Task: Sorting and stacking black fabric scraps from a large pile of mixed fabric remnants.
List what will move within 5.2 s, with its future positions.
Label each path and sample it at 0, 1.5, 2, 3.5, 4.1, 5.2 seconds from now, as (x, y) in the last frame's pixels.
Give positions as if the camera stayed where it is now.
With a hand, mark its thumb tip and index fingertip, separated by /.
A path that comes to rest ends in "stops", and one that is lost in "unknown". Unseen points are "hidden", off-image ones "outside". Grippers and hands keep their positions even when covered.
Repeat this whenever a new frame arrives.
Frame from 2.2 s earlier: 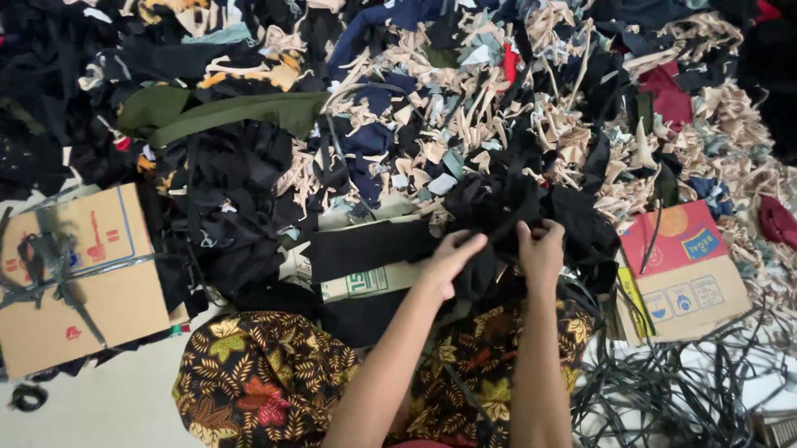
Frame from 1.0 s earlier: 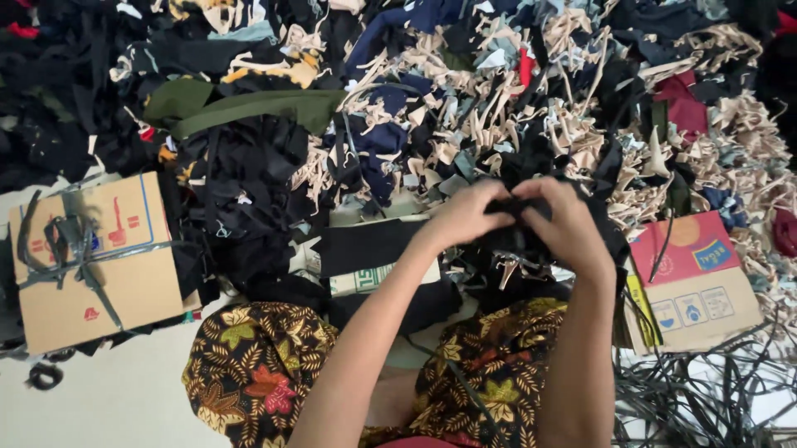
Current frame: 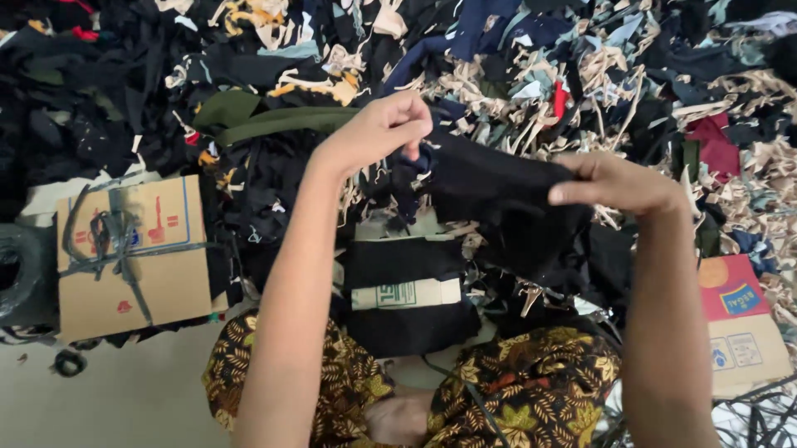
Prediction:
black fabric piece: (504, 199) (394, 285) (384, 289) (408, 313) (402, 324) (403, 312)
left hand: (425, 128)/(423, 133) (285, 280)/(283, 280) (289, 283)/(289, 285) (378, 339)/(369, 317) (351, 301)/(350, 293) (333, 288)/(323, 282)
right hand: (554, 197)/(530, 193) (441, 278)/(450, 261) (460, 264)/(456, 256) (466, 303)/(471, 297) (471, 313)/(472, 306) (462, 277)/(469, 263)

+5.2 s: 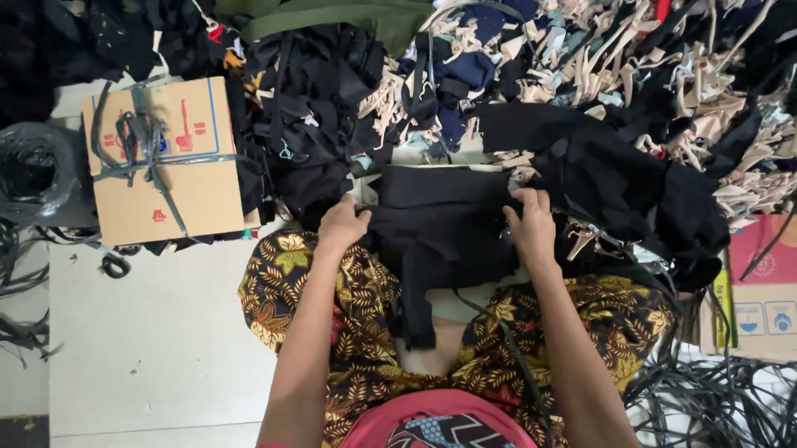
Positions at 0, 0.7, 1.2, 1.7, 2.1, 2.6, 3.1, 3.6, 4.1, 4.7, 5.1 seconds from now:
black fabric piece: (442, 243) (444, 255) (451, 253) (435, 242) (443, 236) (461, 226) (446, 240) stops
tangle of beige fabric strips: (386, 100) (386, 100) (386, 100) (386, 100) (386, 100) (386, 100) (386, 100) (393, 91) (383, 111) (402, 35) (434, 96)
left hand: (368, 213)/(357, 207) (410, 216)/(401, 217) (394, 255)/(417, 255) (403, 258)/(420, 261) (415, 248)/(409, 223) (446, 250)/(440, 214) (459, 260)/(458, 219) (376, 96)/(376, 84) (371, 127)/(370, 89) (377, 81)/(368, 51) (416, 134)/(438, 89)
right hand: (507, 211)/(517, 197) (408, 348)/(403, 311) (395, 344)/(401, 322) (449, 253)/(438, 248) (442, 178)/(442, 175) (438, 262)/(435, 248) (555, 181)/(556, 161) (407, 106)/(392, 96) (381, 94)/(387, 88) (429, 16)/outside (464, 58)/(456, 46)

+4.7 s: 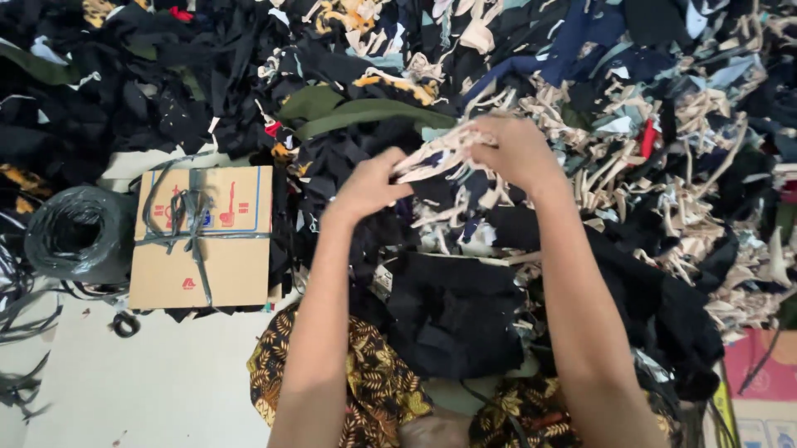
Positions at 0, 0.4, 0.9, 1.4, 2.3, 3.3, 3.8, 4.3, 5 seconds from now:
tangle of beige fabric strips: (438, 156) (457, 200) (452, 202) (412, 203) (405, 206) stops
bunch of beige and pale blue scraps: hidden (547, 131) (547, 131) (547, 131) (533, 120) (515, 114) (562, 202) (471, 290) (460, 297)
left hand: (413, 188)/(407, 163) (439, 230)/(463, 196) (413, 155)/(392, 146) (470, 212)/(472, 179) (450, 146)/(447, 142) (484, 164)/(480, 154) (493, 131)/(528, 148) (485, 330)/(479, 310) (472, 328)/(470, 327)
right hand: (465, 147)/(461, 131) (487, 172)/(480, 162) (525, 176)/(531, 172) (488, 223)/(493, 198) (554, 142)/(560, 124) (527, 121)/(551, 103) (594, 198)/(614, 179) (468, 306)/(464, 309) (438, 251)/(473, 226)

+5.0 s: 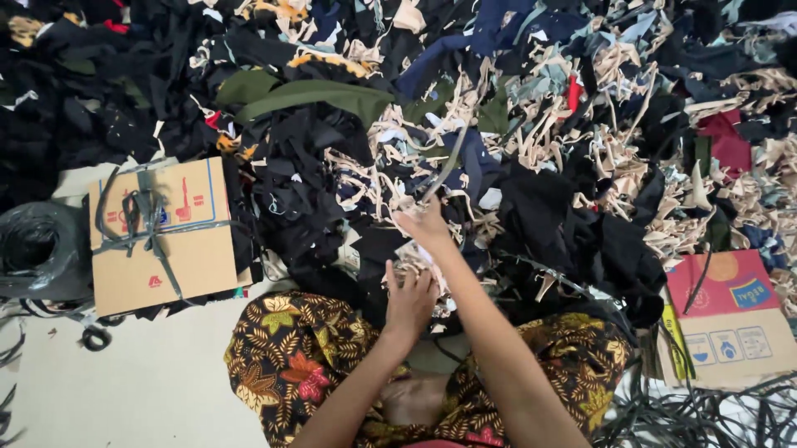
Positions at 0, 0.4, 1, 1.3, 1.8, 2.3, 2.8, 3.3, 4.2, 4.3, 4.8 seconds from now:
bunch of beige and pale blue scraps: (418, 259) (412, 267) (418, 270) (429, 276) (430, 282) (439, 285) (437, 274) (440, 278) (416, 275) (426, 286) (429, 281)
left hand: (433, 285)/(431, 285) (438, 306)/(430, 289) (416, 294)/(412, 292) (433, 300)/(419, 250) (445, 304)/(445, 258) (431, 241)/(430, 217) (428, 247)/(432, 239) (414, 260)/(414, 242) (396, 243)/(393, 230) (410, 274)/(410, 242) (438, 301)/(445, 271)
right hand: (392, 218)/(425, 193) (426, 274)/(415, 271) (422, 289)/(425, 269) (439, 282)/(433, 255) (433, 230)/(456, 217) (443, 227)/(444, 222) (457, 225)/(457, 217) (464, 238)/(479, 212) (423, 276)/(423, 262) (443, 278)/(430, 264) (418, 196)/(407, 179)

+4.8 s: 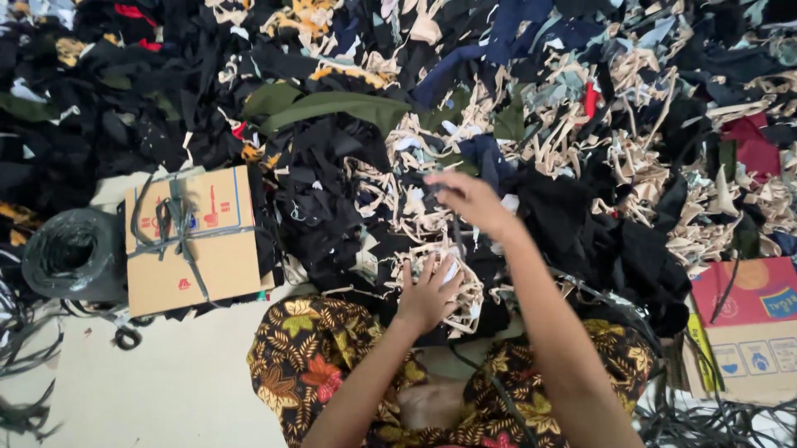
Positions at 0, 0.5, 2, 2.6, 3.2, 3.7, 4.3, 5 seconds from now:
tangle of beige fabric strips: (384, 199) (384, 199) (371, 181) (423, 174) (426, 266) (419, 263) (428, 258) (414, 262)
bunch of beige and pale blue scraps: (446, 284) (440, 299) stops
thin dark grey strip: (453, 221) (436, 136) hidden hidden hidden hidden hidden hidden
navy and black fabric scrap: hidden hidden hidden hidden hidden hidden (398, 245) (337, 177)
left hand: (455, 304)/(462, 274) (456, 306)/(463, 269) (358, 184)/(350, 157) (388, 188)/(395, 180) (379, 262)/(376, 246) (391, 233)/(392, 235) (391, 223)/(392, 221) (300, 163)/(310, 164)
right hand: (435, 199)/(424, 182) (428, 76)/(434, 89) (360, 174)/(372, 162) (429, 173)/(428, 150) (450, 279)/(455, 264) (434, 276)/(439, 274) (402, 247)/(407, 238) (450, 293)/(444, 294)

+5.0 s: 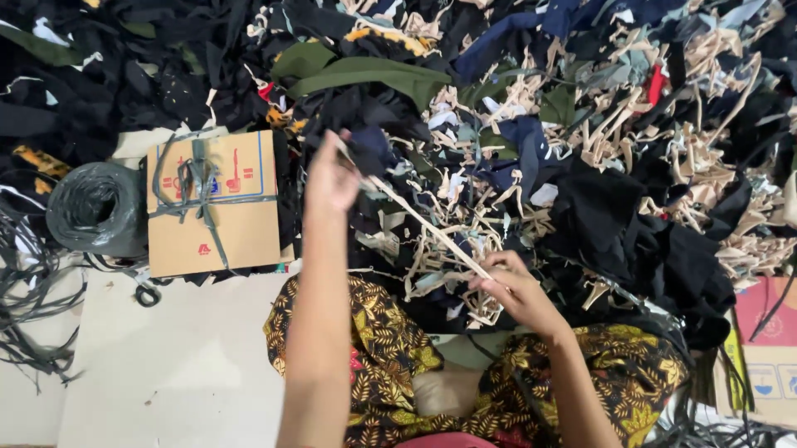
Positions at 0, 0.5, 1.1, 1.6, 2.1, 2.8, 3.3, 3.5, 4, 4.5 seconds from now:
tangle of beige fabric strips: (446, 249) (464, 247) (472, 251) (479, 266) (469, 240) (481, 247) (471, 244) (462, 236) (471, 240) (477, 243)
bunch of beige and pale blue scraps: (458, 296) (458, 296) (458, 296) (458, 296) (458, 296) (458, 296) (458, 296) (458, 296) (458, 296) (491, 273)
small navy fabric scrap: hidden hidden (425, 203) (425, 203) (425, 203) (418, 204) (343, 234) stops
left hand: (331, 132)/(341, 134) (265, 113)/(228, 96) (452, 231)/(456, 230) (459, 282)/(457, 244) (446, 239)/(450, 219) (482, 285)/(467, 263) (478, 276)/(476, 237) (447, 266)/(445, 248) (449, 259)/(452, 232) (454, 262)/(463, 250)
right hand: (481, 285)/(474, 285) (501, 282)/(497, 282) (490, 291)/(483, 270) (510, 243)/(513, 239) (481, 260)/(481, 240) (435, 223)/(434, 224) (313, 282)/(300, 270) (447, 248)/(423, 230) (490, 256)/(488, 242) (461, 295)/(468, 280)

